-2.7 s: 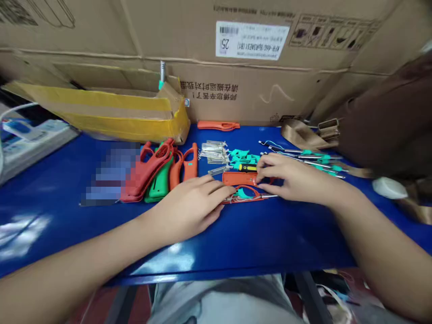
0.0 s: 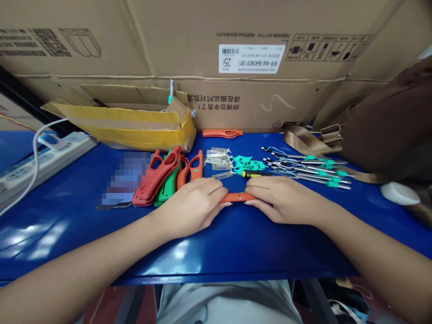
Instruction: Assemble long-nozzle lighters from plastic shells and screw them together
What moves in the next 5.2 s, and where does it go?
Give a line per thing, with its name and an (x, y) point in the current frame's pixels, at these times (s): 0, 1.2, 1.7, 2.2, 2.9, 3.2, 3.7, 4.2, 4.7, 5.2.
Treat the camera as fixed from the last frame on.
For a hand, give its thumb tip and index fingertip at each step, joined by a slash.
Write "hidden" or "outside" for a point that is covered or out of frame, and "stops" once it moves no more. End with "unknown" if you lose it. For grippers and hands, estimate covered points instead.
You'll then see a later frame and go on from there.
orange long-nozzle lighter: (238, 197) (236, 204) (236, 193) (221, 178) (232, 192) (226, 183) (225, 188) (228, 196) (239, 202) (245, 203)
left hand: (230, 203)/(227, 198) (236, 215)/(243, 203) (231, 203)/(242, 194) (215, 187)/(213, 188) (219, 197)/(225, 189) (222, 190)/(223, 191) (229, 191)/(217, 206) (228, 202)/(228, 202) (234, 205)/(240, 197) (225, 211)/(226, 200)
right hand: (248, 202)/(249, 202) (251, 209)/(242, 204) (262, 195)/(261, 201) (269, 183)/(262, 167) (263, 191)/(270, 204) (259, 188)/(257, 189) (256, 190)/(255, 195) (258, 197)/(260, 202) (273, 198)/(281, 201) (256, 180)/(258, 171)

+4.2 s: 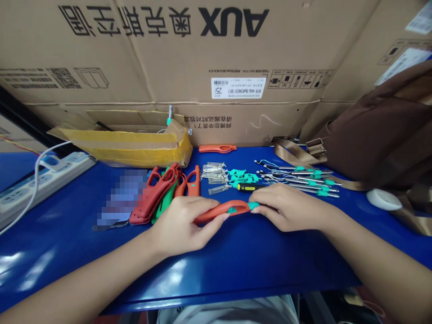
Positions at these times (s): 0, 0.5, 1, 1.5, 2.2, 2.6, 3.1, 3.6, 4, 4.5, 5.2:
orange long-nozzle lighter: (224, 210) (235, 216) (241, 216) (242, 217) (235, 218) (238, 218) stops
black and yellow screwdriver: (248, 188) (248, 188) (246, 187) (254, 168) (216, 195) (232, 181) (259, 171) (259, 171) (252, 173) stops
left hand: (224, 217)/(224, 216) (231, 219)/(236, 210) (222, 225)/(223, 214) (230, 235)/(221, 212) (226, 237)/(220, 211) (235, 237)/(230, 212) (213, 184)/(222, 186) (220, 191)/(223, 194) (208, 184)/(212, 181) stops
right hand: (253, 209)/(255, 214) (268, 210)/(275, 213) (251, 193)/(252, 183) (263, 174)/(267, 161) (234, 196)/(225, 189) (248, 180)/(247, 172) (273, 165)/(274, 158) (273, 165)/(274, 159) (268, 170)/(269, 163) stops

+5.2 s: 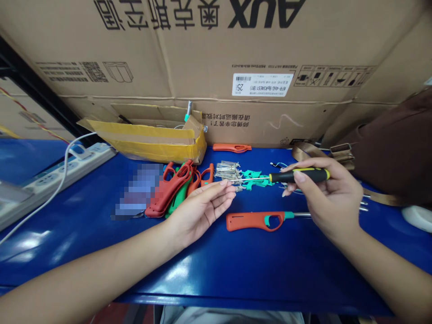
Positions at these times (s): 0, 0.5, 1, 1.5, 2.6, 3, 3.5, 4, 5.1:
orange long-nozzle lighter: (257, 221) (257, 221) (257, 221) (267, 229) (272, 230) stops
black and yellow screwdriver: (290, 176) (293, 177) (317, 163) (301, 192) (299, 202) (295, 202) (296, 204) (293, 205) hidden
left hand: (225, 185)/(230, 182) (227, 186)/(231, 184) (240, 208)/(242, 188) (247, 243)/(253, 224) (259, 245)/(264, 226) (259, 245)/(263, 225) stops
right hand: (294, 175)/(298, 168) (295, 174)/(298, 168) (312, 161)/(326, 151) (303, 187)/(309, 171) (289, 209)/(295, 184) (285, 209)/(291, 183) (285, 212)/(295, 187) (283, 214)/(288, 188) unknown

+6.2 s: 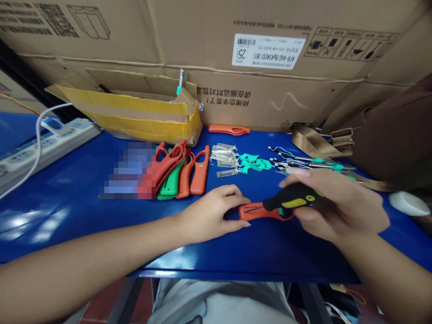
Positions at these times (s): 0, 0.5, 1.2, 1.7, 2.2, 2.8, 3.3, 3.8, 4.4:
black and yellow screwdriver: (289, 197) (280, 189) (278, 189) (285, 191) (278, 190) (280, 199) (277, 194) (278, 196) (278, 201)
right hand: (287, 205)/(297, 168) (280, 202)/(288, 164) (280, 201)/(286, 160) (280, 203)/(288, 164) (278, 201)/(278, 162) (274, 206)/(272, 178) (292, 203)/(270, 172) (276, 206)/(272, 179) (285, 208)/(268, 185)

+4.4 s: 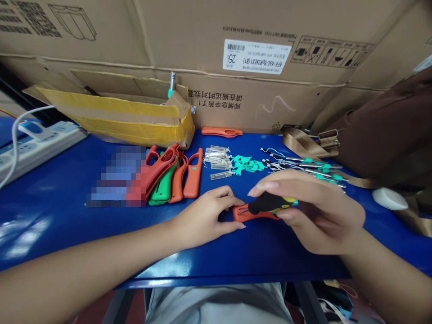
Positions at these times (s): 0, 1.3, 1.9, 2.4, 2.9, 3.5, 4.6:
orange long-nozzle lighter: (257, 215) (262, 208) (260, 194) (251, 125) (241, 129) (227, 134) (227, 134)
black and yellow screwdriver: (269, 202) (328, 149) (285, 197) (274, 122) (260, 137) (244, 156) (263, 141)
orange shell half, smooth face: (221, 132) (221, 132) (224, 128) (226, 123) (250, 195) (254, 194) (251, 188)
orange shell half, hollow face: hidden hidden hidden hidden (250, 197) (251, 198) (260, 208)
left hand: (245, 226)/(247, 210) (247, 231)/(245, 192) unknown
right hand: (276, 209)/(258, 188) (304, 167)/(289, 146) (274, 209)/(274, 195) (262, 137)/(266, 125) unknown

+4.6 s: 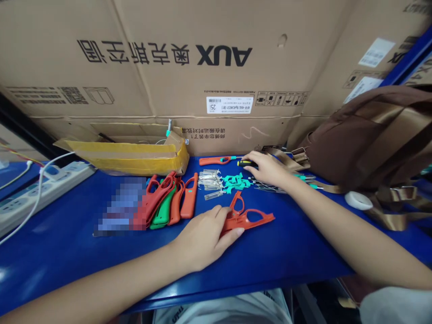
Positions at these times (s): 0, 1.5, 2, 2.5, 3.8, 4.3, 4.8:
orange shell half, smooth face: (235, 203) (224, 208) (227, 200) stops
orange shell half, hollow face: (248, 221) (237, 228) (239, 232) (237, 221) (226, 219) stops
metal nozzle tube with wires and teal collar: hidden hidden hidden (290, 177) (254, 204) (263, 214) (266, 215)
left hand: (236, 227)/(233, 217) (214, 221)/(222, 195) (229, 245)/(234, 230) (224, 231)/(228, 223) (220, 232)/(214, 220) (217, 228)/(214, 222) (218, 228)/(215, 222)
right hand: (244, 169)/(239, 166) (249, 208)/(257, 214) (263, 187)/(263, 187) (283, 182)/(279, 181) (250, 209)/(247, 211) (259, 216)/(257, 215) (247, 189)/(243, 186)

